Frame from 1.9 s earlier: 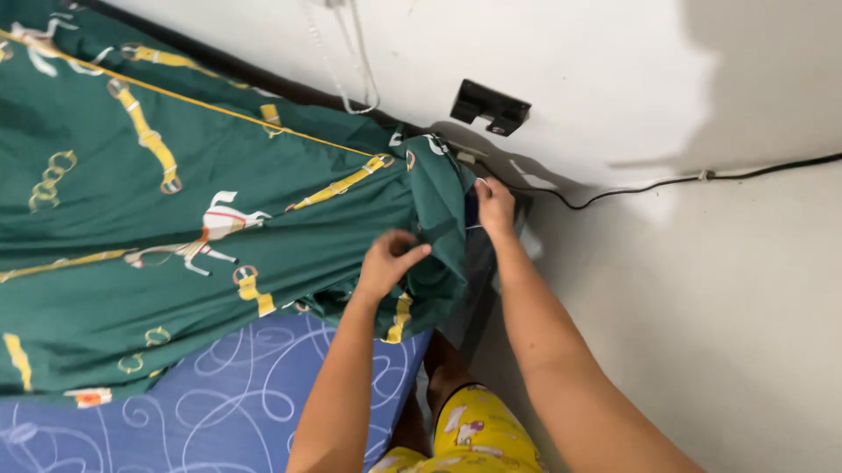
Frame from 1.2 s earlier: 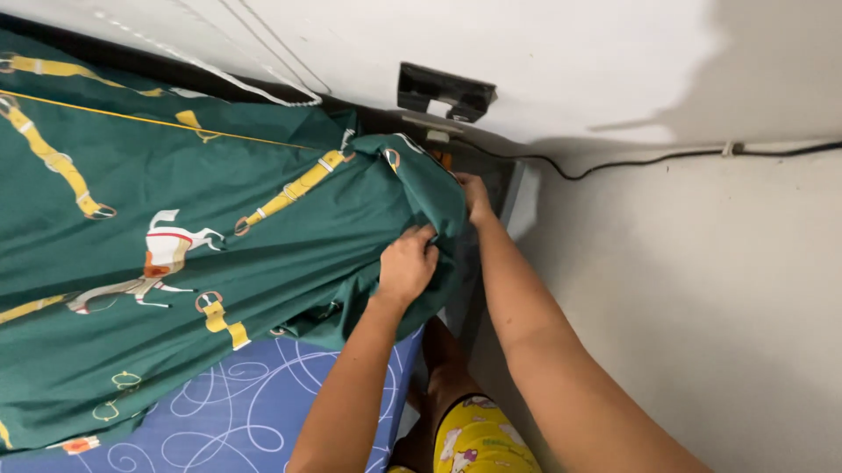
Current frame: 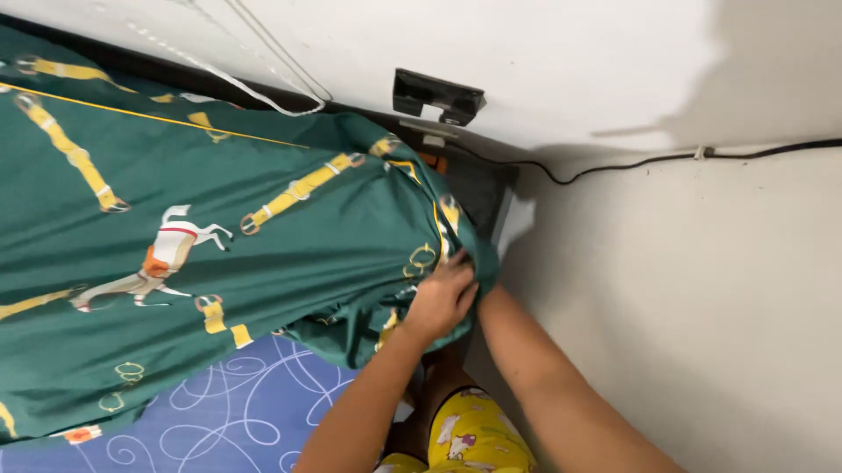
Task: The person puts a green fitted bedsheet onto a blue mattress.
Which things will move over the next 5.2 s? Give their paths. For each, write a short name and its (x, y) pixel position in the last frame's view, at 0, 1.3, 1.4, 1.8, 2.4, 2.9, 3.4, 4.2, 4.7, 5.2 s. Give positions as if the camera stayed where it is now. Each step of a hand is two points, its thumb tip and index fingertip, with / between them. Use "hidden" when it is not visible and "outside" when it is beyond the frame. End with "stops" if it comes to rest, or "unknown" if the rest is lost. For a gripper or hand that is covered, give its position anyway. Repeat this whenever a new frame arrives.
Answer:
green fitted bedsheet with horse print: (210, 236) (172, 236) (172, 232) (170, 231) (174, 229) (168, 228) (167, 231) (180, 235) (173, 236) (140, 250)
left hand: (470, 285)/(467, 275) (328, 244)/(322, 242) (317, 244)/(315, 241) (241, 262)/(214, 255) (352, 238)/(344, 223) (346, 235)/(339, 222) (400, 245)/(394, 220) (426, 275)/(425, 280) (434, 272)/(435, 265) (302, 269)/(275, 265)
right hand: (484, 231)/(470, 231) (385, 246)/(390, 234) (414, 222)/(424, 202) (458, 186)/(461, 182) (474, 180)/(471, 162) (463, 174)/(464, 158) (452, 193)/(446, 193) (438, 260)/(433, 252) (437, 181)/(442, 185) (363, 230)/(369, 223)

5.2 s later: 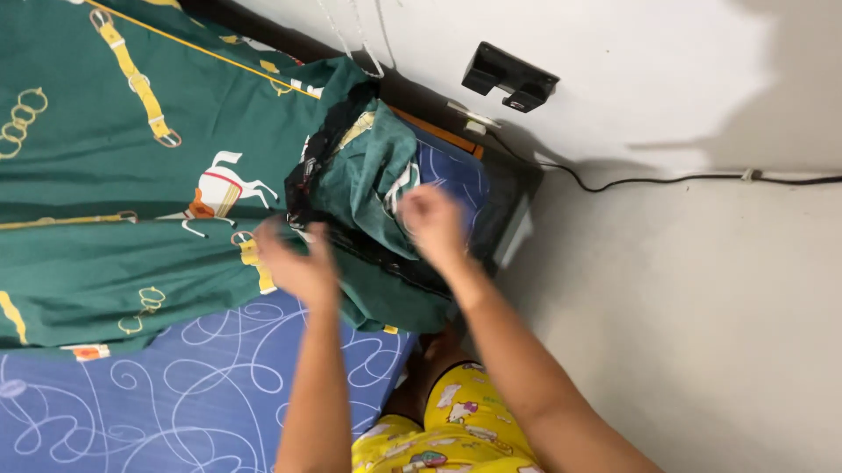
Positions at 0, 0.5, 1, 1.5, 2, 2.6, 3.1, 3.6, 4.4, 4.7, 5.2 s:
green fitted bedsheet with horse print: (191, 184) (213, 180) (221, 181) (171, 200) (128, 195) (133, 198) (142, 200) (137, 207) (97, 197) (135, 205) (129, 196)
left hand: (340, 233)/(314, 225) (410, 223)/(394, 194) (445, 337)/(456, 314) (395, 293)/(377, 272) (322, 276)/(325, 278) (281, 186)/(250, 183) (296, 210)/(299, 210) (306, 211)/(305, 213) (250, 145)/(223, 128) (260, 146)/(236, 141) (254, 151)/(249, 153)
right hand: (406, 206)/(412, 200) (523, 186)/(513, 184) (495, 180)/(498, 172) (400, 181)/(406, 156) (353, 107)/(356, 107) (323, 69)/(323, 67) (325, 78)/(338, 41) (290, 72)/(290, 65) (218, 31)/(209, 26) (302, 39)/(310, 49) (323, 45)/(325, 35)

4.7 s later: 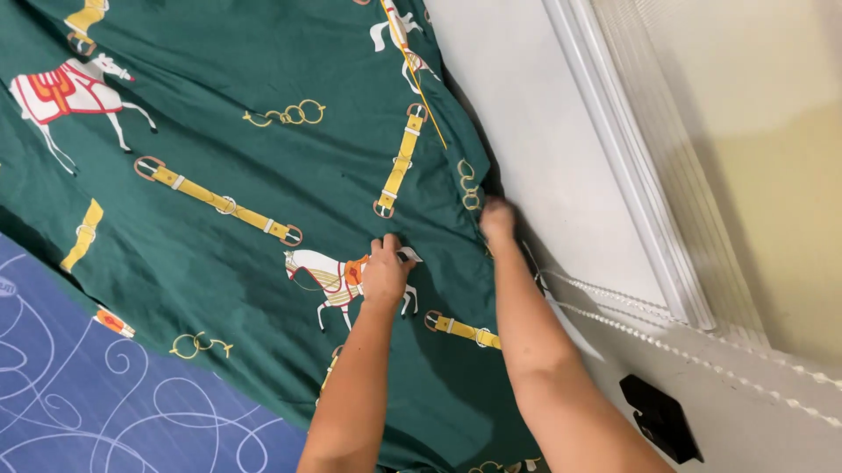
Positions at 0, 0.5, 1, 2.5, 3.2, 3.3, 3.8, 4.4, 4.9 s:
green fitted bedsheet with horse print: (263, 210) (276, 215) (276, 245) (336, 365) (337, 384) (343, 375) (292, 395) outside outside
left hand: (413, 263)/(398, 244) (399, 254)/(392, 250) (353, 368)/(337, 349) (278, 429)/(303, 412) (239, 464)/(218, 452) (200, 471)/(188, 465) outside outside outside
right hand: (489, 195)/(486, 202) (524, 246)/(528, 237) (461, 304)/(480, 279) outside/(329, 472) outside outside outside outside outside

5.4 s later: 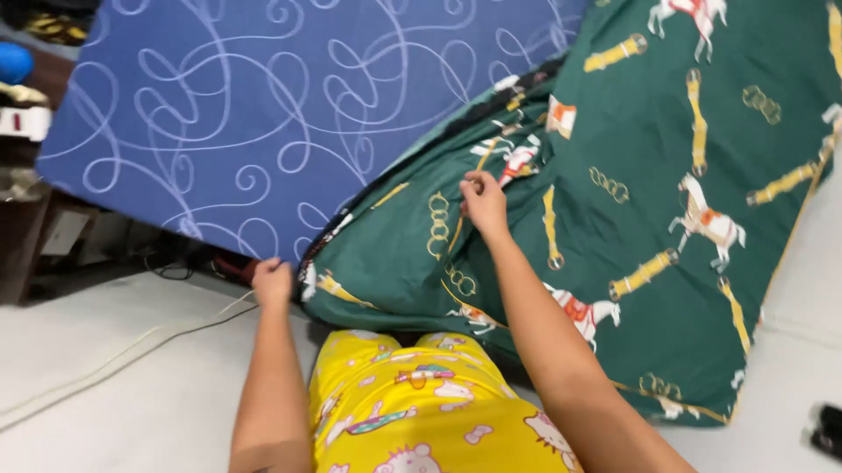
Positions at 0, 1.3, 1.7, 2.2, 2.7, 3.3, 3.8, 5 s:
green fitted bedsheet with horse print: (618, 223) (509, 201) (430, 165) (351, 127) (395, 116) (291, 104) (332, 106) (305, 97)
left hand: (283, 258)/(277, 256) (268, 179)/(253, 168) (104, 198)/(107, 202) (127, 218)/(86, 231) (118, 219)/(62, 221) (61, 277)/(50, 276) (191, 286)/(182, 275) (138, 176)/(126, 171)
right hand: (460, 180)/(462, 178) (344, 109)/(372, 98) (235, 76)/(249, 65) (160, 82)/(140, 34) (233, 96)/(232, 71) (32, 69)/(11, 50) (220, 118)/(216, 117) (154, 137)/(156, 134)

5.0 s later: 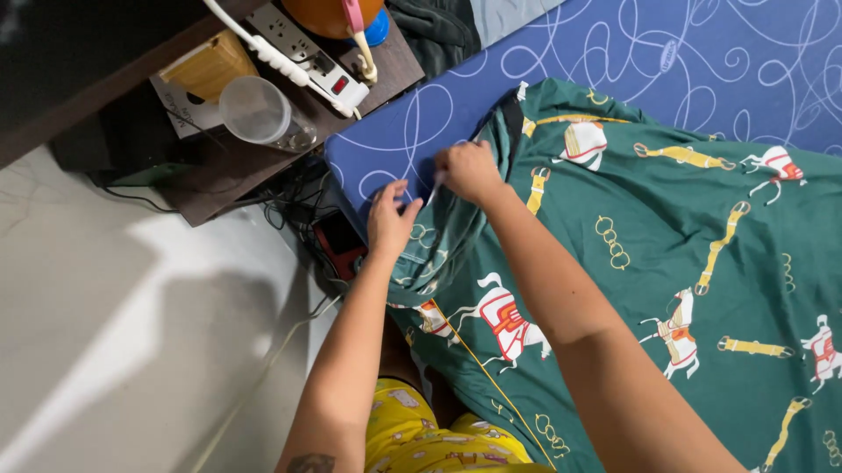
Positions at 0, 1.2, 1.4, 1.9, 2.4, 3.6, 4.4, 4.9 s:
green fitted bedsheet with horse print: (631, 276) (608, 260) (607, 268) (614, 277) (607, 271) (585, 267) (580, 325) (589, 298)
left hand: (416, 199)/(405, 183) (322, 156)/(325, 145) (317, 161)/(321, 150) (346, 196)/(359, 193) (387, 242)/(364, 235) (350, 171)/(336, 171) (583, 412)/(593, 404) (554, 459)/(559, 453)
right hand: (445, 170)/(444, 166) (370, 120)/(373, 117) (367, 121)/(372, 119) (392, 103)/(397, 104) (466, 105)/(475, 110) (461, 149)/(469, 123) (545, 453)/(551, 457) (468, 412)/(468, 410)

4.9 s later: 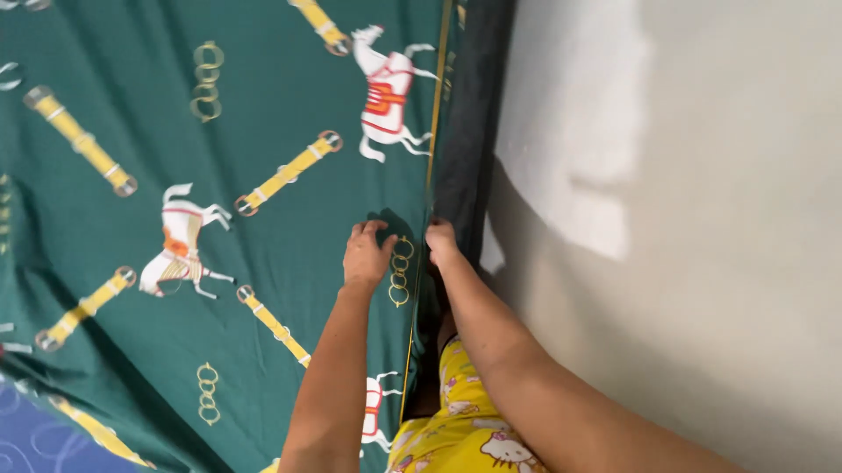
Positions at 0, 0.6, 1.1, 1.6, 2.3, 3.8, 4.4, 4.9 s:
green fitted bedsheet with horse print: (224, 223) (162, 250) (176, 276) (163, 256) (90, 116) stops
left hand: (392, 238)/(381, 225) (372, 268)/(353, 235) (353, 318)/(340, 261) (356, 320)/(333, 268) (320, 248)/(288, 218) outside outside outside
right hand: (428, 224)/(427, 218) (405, 233)/(407, 232) (431, 276)/(430, 277) (433, 244)/(436, 242) (355, 173)/(356, 137) outside outside outside

